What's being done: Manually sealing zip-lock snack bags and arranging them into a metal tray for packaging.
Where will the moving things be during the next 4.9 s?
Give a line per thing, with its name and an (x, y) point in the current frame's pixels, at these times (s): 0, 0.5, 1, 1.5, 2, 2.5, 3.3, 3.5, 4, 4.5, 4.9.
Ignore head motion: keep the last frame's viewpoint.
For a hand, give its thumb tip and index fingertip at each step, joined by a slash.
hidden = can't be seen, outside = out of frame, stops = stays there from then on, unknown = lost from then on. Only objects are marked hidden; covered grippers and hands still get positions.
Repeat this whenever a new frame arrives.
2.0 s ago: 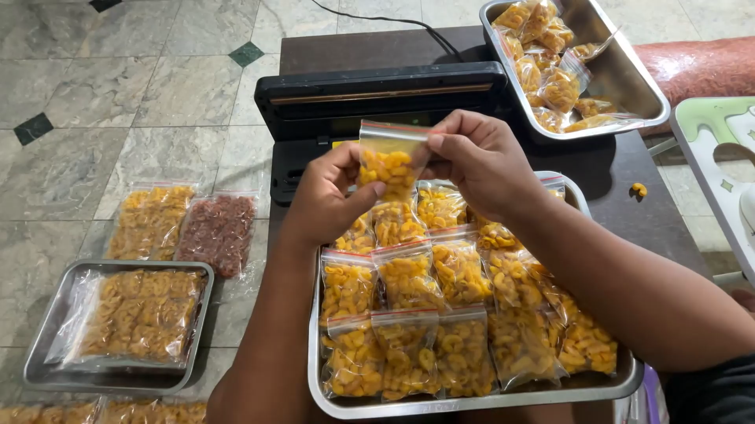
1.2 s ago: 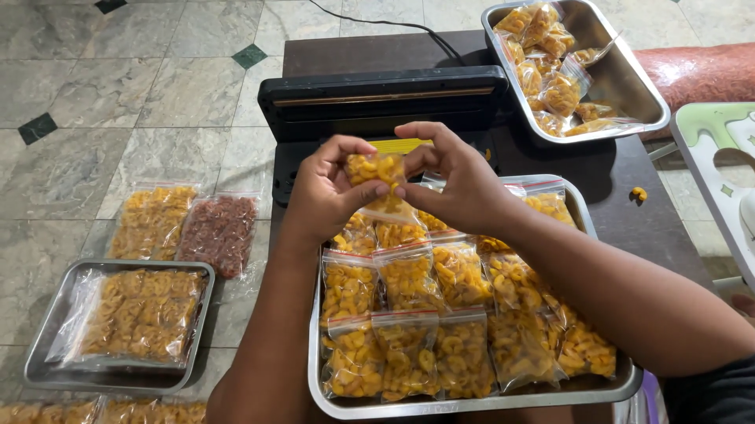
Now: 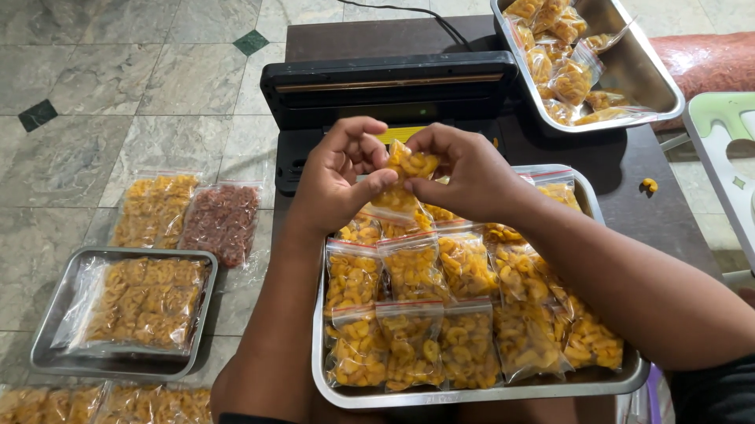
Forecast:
zip-lock bag of yellow snacks: (403, 177) (406, 161) (417, 159) (404, 272) (411, 274) (592, 152) (553, 256) (573, 236) (591, 245) (567, 264) (565, 257)
left hand: (394, 177)/(381, 124) (401, 188)/(398, 163) (376, 161)/(374, 114) (348, 139)/(353, 110) (313, 137)/(333, 102) (316, 133)/(334, 108) (299, 133)/(320, 105) (304, 135)/(324, 107) (312, 136)/(332, 112) (325, 140)/(340, 111) (329, 142)/(344, 111)
right hand: (407, 187)/(406, 155) (403, 184)/(409, 139) (431, 174)/(430, 135) (427, 298)/(417, 279) (448, 304)/(418, 283) (623, 172)/(645, 171) (564, 229)/(561, 211) (586, 260)/(594, 255) (591, 282)/(613, 279) (555, 325)/(529, 294) (555, 308)/(546, 291)

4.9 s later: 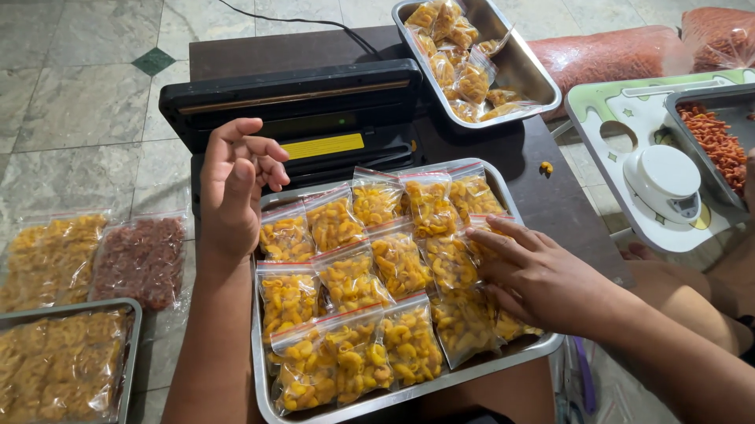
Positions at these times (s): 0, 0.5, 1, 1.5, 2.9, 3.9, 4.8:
zip-lock bag of yellow snacks: (492, 241) (497, 261) stops
zip-lock bag of yellow snacks: (474, 80) (474, 80) (474, 80) (474, 80) (324, 190) (332, 188) (344, 102)
left hand: (245, 162)/(259, 128) (248, 162)/(259, 126) (252, 166)/(263, 129) (266, 158)/(272, 145) (316, 167)/(315, 171) (312, 174)/(313, 179) (300, 165)/(288, 118)
right hand: (489, 290)/(480, 276) (505, 289)/(496, 245) (538, 286)/(506, 251) (472, 106)/(479, 41) (331, 166)/(332, 157) (353, 167)/(349, 165) (366, 136)/(359, 139)

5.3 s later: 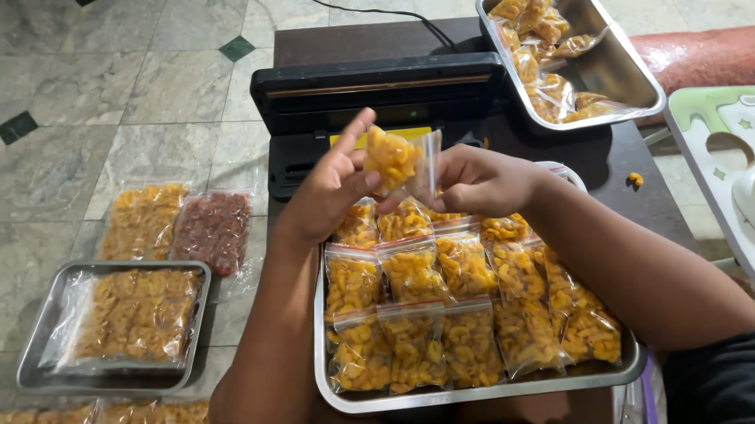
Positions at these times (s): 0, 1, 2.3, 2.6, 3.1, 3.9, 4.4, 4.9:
zip-lock bag of yellow snacks: (399, 161) (388, 167) (402, 165) (403, 156) (397, 165) (387, 148) (383, 177) (321, 230)
left hand: (378, 178)/(370, 115) (387, 164)/(379, 156) (397, 198)/(403, 175) (379, 169)/(368, 135) (375, 168)/(359, 112) (367, 148)/(364, 143) (268, 143)/(260, 115) (266, 140)/(260, 111)
right hand: (424, 210)/(417, 214) (410, 179)/(405, 143) (399, 194)/(401, 162) (400, 198)/(407, 173) (406, 199)/(415, 193) (407, 171)/(419, 154) (411, 176)/(402, 173) (355, 258)/(339, 245)

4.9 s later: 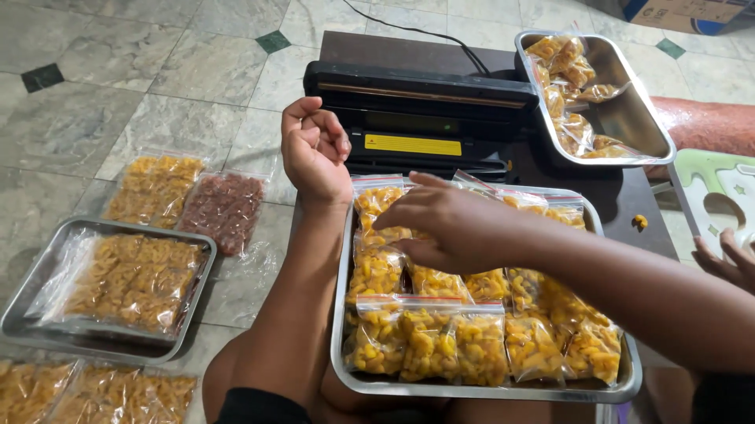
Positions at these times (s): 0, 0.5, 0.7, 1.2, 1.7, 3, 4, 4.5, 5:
zip-lock bag of yellow snacks: (380, 212) (393, 216) (386, 218) (413, 196) stops
zip-lock bag of yellow snacks: (615, 151) (615, 151) (615, 151) (615, 151) (638, 150) outside (515, 230) (522, 245) (551, 231)
left hand: (316, 129)/(316, 102) (300, 120)/(315, 112) (301, 120)/(324, 126) (302, 125)/(325, 138) (269, 139)/(276, 164) (507, 279)/(485, 211) (461, 215)/(447, 227) (475, 231)/(476, 234) (459, 215)/(456, 221)
right hand: (392, 248)/(376, 235) (384, 221)/(365, 219) (361, 258)/(349, 216) (595, 144)/(591, 116) (611, 157)/(626, 152) (574, 204)/(569, 204) (504, 218)/(504, 220) (485, 228)/(489, 233) (529, 212)/(529, 219)

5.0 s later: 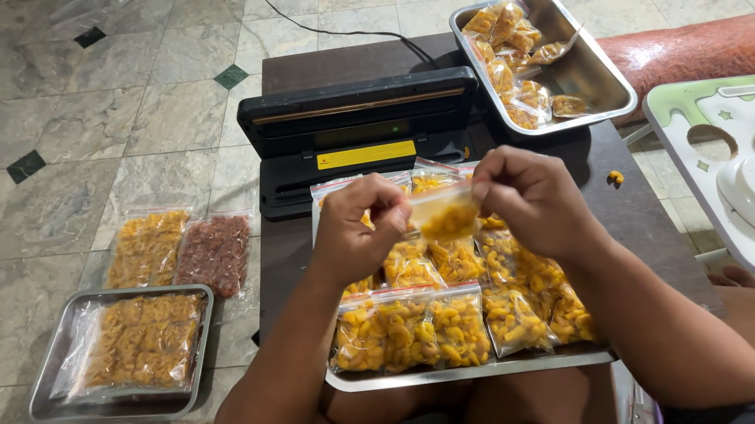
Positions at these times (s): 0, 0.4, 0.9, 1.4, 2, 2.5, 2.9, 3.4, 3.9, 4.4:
zip-lock bag of yellow snacks: (445, 214) (430, 174) (418, 200) (416, 205) (422, 211) (427, 231) (435, 202) (428, 213) (424, 227) (421, 199)
left hand: (407, 209)/(405, 215) (428, 225)/(419, 173) (417, 213)/(405, 188) (418, 212)/(398, 170) (424, 225)/(415, 198) (417, 221)/(408, 168) (435, 244)/(430, 201) (425, 240)/(423, 212) (425, 256)/(423, 229) (425, 225)/(416, 215)
right hand: (477, 189)/(478, 196) (490, 169)/(472, 171) (479, 173)/(467, 131) (432, 231)/(429, 161) (435, 224)/(437, 178) (442, 237)/(440, 186) (444, 221)/(452, 199) (438, 234)/(440, 194) (449, 207)/(454, 161) (427, 241)/(428, 157)

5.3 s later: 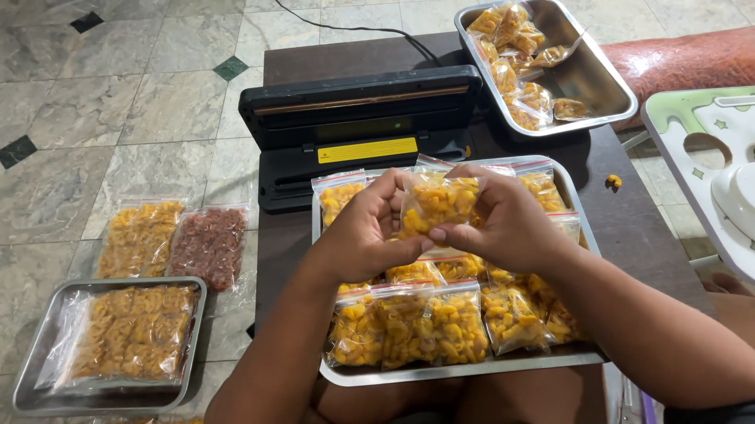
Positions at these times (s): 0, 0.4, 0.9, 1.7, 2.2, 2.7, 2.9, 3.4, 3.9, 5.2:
zip-lock bag of yellow snacks: (439, 204) (448, 217) (432, 209) (435, 205) (573, 174) (551, 156) (521, 190) (528, 192) stops
left hand: (434, 247)/(430, 202) (436, 247)/(434, 226) (413, 229)/(412, 187) (425, 224)/(425, 201) (347, 168)/(359, 156) (235, 144)/(278, 156) (246, 147)/(275, 158) (206, 163)/(238, 160) (207, 164)/(237, 162) (313, 173)/(346, 196)
right hand: (430, 238)/(434, 209) (430, 246)/(439, 223) (438, 229)/(449, 201) (448, 227)/(456, 215) (573, 202)/(616, 197) (555, 173)/(561, 156) (518, 218)/(514, 207) (535, 207)/(510, 210) (570, 111)/(556, 107) (530, 75)/(536, 81)

